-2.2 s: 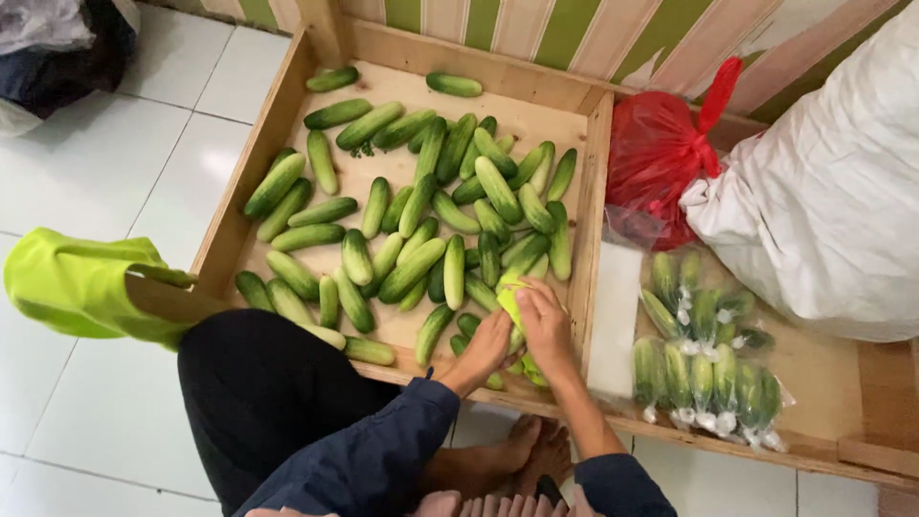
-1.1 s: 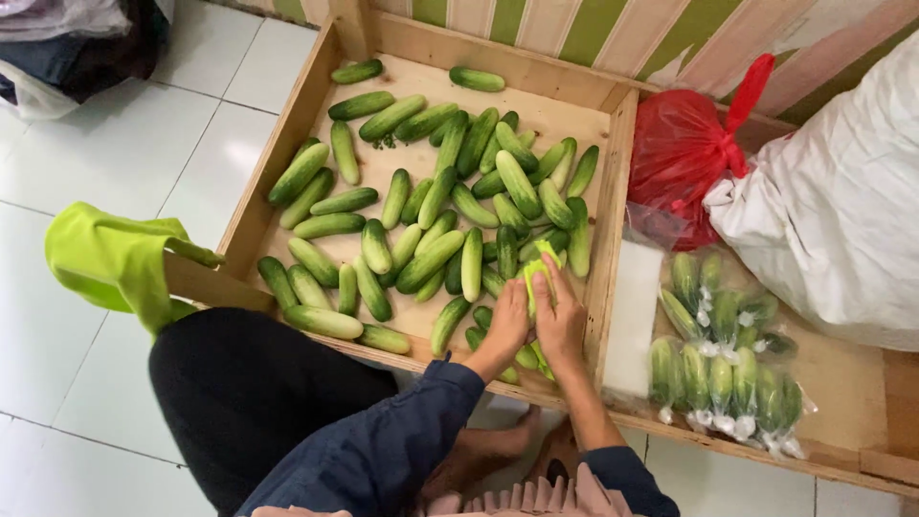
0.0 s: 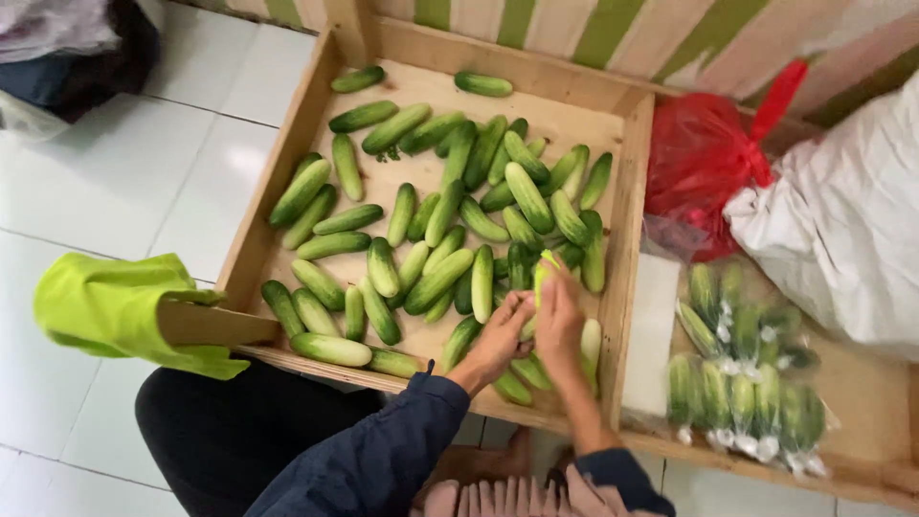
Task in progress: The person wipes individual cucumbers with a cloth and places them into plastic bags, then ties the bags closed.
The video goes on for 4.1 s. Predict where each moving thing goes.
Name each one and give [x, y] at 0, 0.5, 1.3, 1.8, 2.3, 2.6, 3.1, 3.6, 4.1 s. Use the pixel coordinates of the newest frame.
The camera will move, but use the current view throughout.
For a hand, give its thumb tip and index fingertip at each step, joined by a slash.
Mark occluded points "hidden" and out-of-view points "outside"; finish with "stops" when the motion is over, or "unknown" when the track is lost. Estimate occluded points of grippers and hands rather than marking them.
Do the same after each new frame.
lime green wiping cloth: [546, 280] [552, 351] [554, 330] [569, 347] [556, 343] [563, 347] [558, 359] [561, 356] [556, 341]
green cucumber: [528, 325] [517, 312] [521, 318] [547, 334] hidden hidden hidden hidden [520, 340]
left hand: [534, 298]/[539, 297] [507, 278]/[527, 300] [508, 295]/[532, 307] [551, 325]/[552, 305] [530, 298]/[544, 300] [514, 320]/[525, 320] [507, 298]/[533, 306] [485, 284]/[519, 295] [492, 292]/[534, 305]
right hand: [545, 281]/[541, 261] [530, 314]/[530, 328] [583, 274]/[569, 272] [586, 288]/[576, 319] [515, 310]/[519, 280] [524, 306]/[531, 269] [502, 313]/[511, 277] [506, 309]/[534, 271] [533, 289]/[544, 263]

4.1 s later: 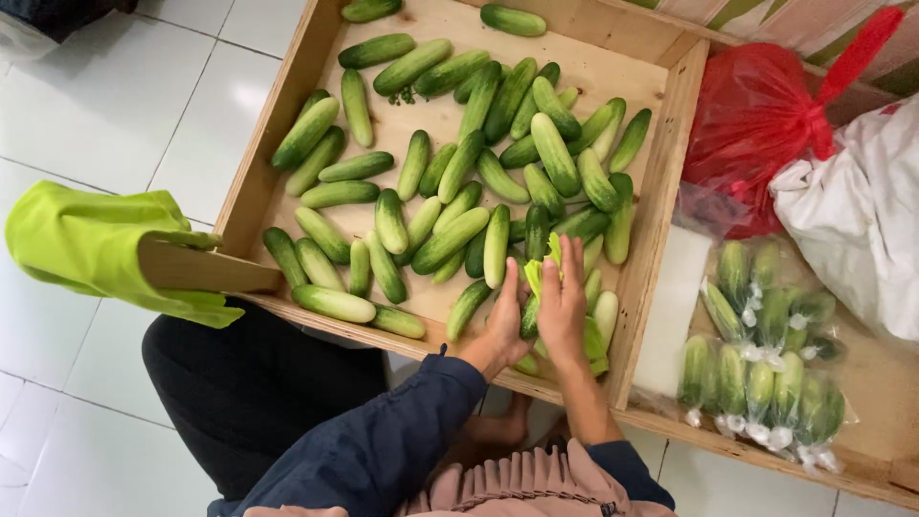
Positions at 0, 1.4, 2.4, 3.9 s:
lime green wiping cloth: [572, 319] [568, 337] [569, 319] [543, 325]
green cucumber: [531, 313] [517, 315] [533, 318] [514, 325]
left hand: [506, 261]/[549, 278] [523, 280]/[538, 280] [510, 273]/[545, 288] [510, 278]/[524, 299]
right hand: [551, 261]/[566, 233] [531, 273]/[526, 255] [554, 264]/[552, 245] [533, 290]/[532, 289]

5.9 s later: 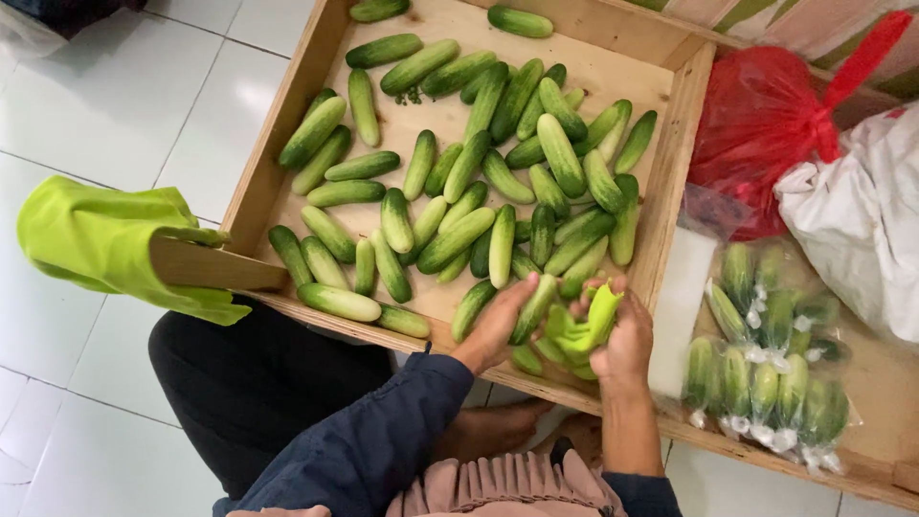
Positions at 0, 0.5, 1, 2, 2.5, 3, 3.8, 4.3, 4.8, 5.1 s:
lime green wiping cloth: [582, 330] [585, 341] [571, 353] stops
green cucumber: [533, 309] [559, 304] [584, 300] [673, 336] [734, 349] [638, 317] [604, 337] [604, 329] [620, 328] [631, 332]
clear plastic bag: hidden hidden hidden hidden [690, 358] [594, 325] [520, 276] [528, 289] [538, 289] [526, 286]
left hand: [538, 269]/[551, 295] [538, 268]/[565, 283] [585, 253]/[576, 255] [679, 315]/[673, 303] [614, 361]/[643, 308] [607, 344]/[612, 303] [481, 238]/[508, 242] [554, 300]/[546, 311] [564, 312]/[557, 321] [545, 294]/[543, 302]
right hand: [621, 282]/[593, 285] [537, 299]/[537, 268] [612, 318]/[607, 297] [663, 342]/[681, 327] [693, 335]/[717, 333] [608, 306]/[627, 291] [568, 348]/[582, 328] [567, 332]/[586, 314] [583, 326]/[604, 306] [597, 328]/[611, 311]

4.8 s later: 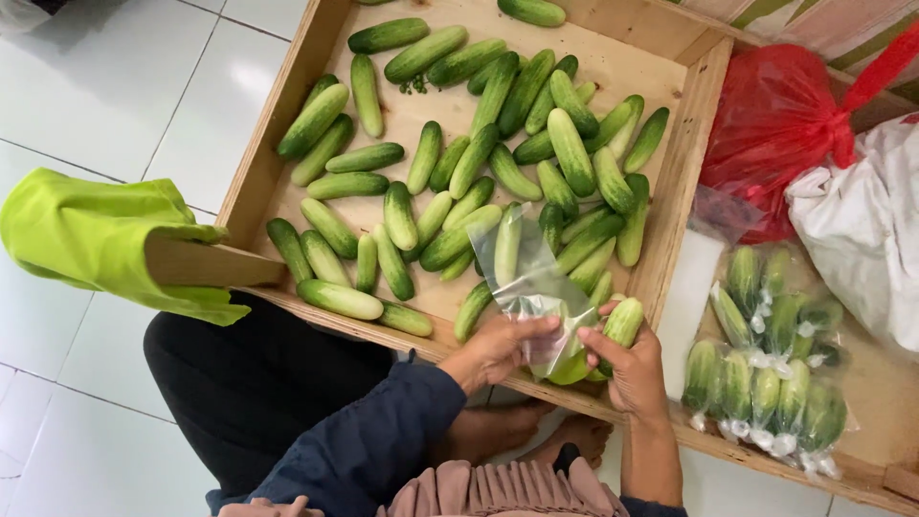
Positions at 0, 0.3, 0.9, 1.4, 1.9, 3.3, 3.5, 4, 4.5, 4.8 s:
green cucumber: [617, 335] [628, 340] [594, 354] [611, 344] [599, 345] [608, 344] [616, 334] [626, 321] [634, 318] [617, 320]
clear plastic bag: [534, 292] [522, 288] [523, 285] [532, 290] [540, 289] [548, 302] [587, 366] [592, 365] [604, 359] [599, 351]
left hand: [561, 318]/[553, 325] [542, 297]/[539, 304] [544, 295]/[544, 304] [558, 306]/[558, 311] [570, 315]/[574, 322] [575, 377]/[593, 307] [603, 366]/[611, 331] [610, 352]/[619, 298] [606, 331]/[605, 312] [595, 306]/[599, 312]
right hand: [580, 332]/[602, 312] [594, 335]/[609, 318] [587, 366]/[591, 321] [603, 355]/[623, 305] [593, 356]/[602, 306] [611, 357]/[608, 326] [613, 343]/[624, 301] [624, 327]/[651, 284] [630, 316]/[662, 274] [610, 323]/[640, 285]

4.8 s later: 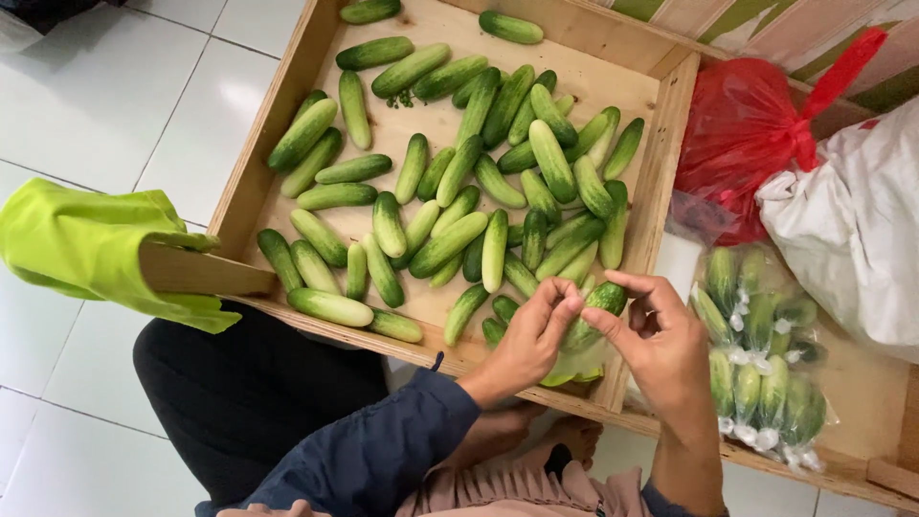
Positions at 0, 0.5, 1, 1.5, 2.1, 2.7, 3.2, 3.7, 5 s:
green cucumber: [596, 312] [564, 327] [565, 342] [566, 356] [542, 350] [570, 342] [553, 336] [509, 379] [513, 388]
clear plastic bag: [580, 342] [566, 318] [585, 320] [606, 320] [601, 299] [602, 311] [577, 321] [572, 340] [562, 352]
left hand: [575, 300]/[579, 305] [549, 265]/[555, 275] [580, 270]/[583, 280] [576, 403]/[592, 344] [571, 344]/[581, 335] [552, 379]/[568, 361] [567, 375]/[573, 309] [561, 375]/[555, 373] [557, 340]/[559, 368]
right hand: [590, 315]/[616, 279] [557, 335]/[587, 280] [570, 335]/[566, 341] [631, 299]/[604, 301] [685, 300]/[694, 263] [608, 302]/[611, 305] [553, 334]/[562, 338] [646, 298]/[646, 302] [616, 305]/[617, 309]

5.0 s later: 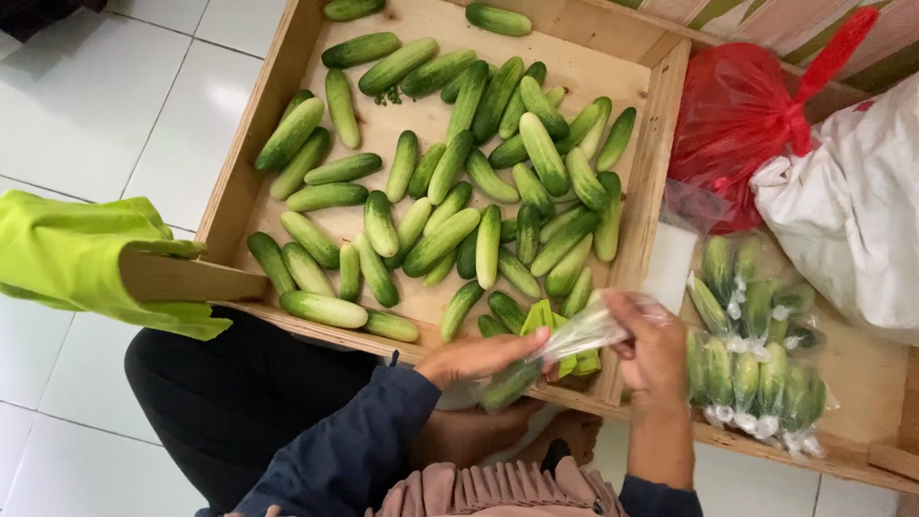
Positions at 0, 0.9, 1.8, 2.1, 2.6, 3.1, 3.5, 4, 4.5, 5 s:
clear plastic bag: [560, 345] [555, 347] [556, 344] [551, 328] [551, 349] [556, 340] [549, 349] [517, 360] [538, 352] [542, 339]
left hand: [555, 333]/[557, 361] [555, 365]/[533, 382] [556, 357]/[544, 380] [548, 337]/[544, 356] [559, 363]/[542, 382] [556, 361]/[547, 383] [549, 348]/[552, 370] [545, 336]/[540, 355] [536, 336]/[542, 345] [554, 342]/[567, 295]
right hand: [614, 296]/[615, 299] [604, 305]/[600, 303] [600, 302]/[607, 311] [611, 313]/[608, 301] [587, 307]/[585, 308] [554, 347]/[548, 328] [615, 306]/[616, 306] [572, 345]/[550, 316] [576, 361]/[568, 364] [573, 319]/[554, 315]

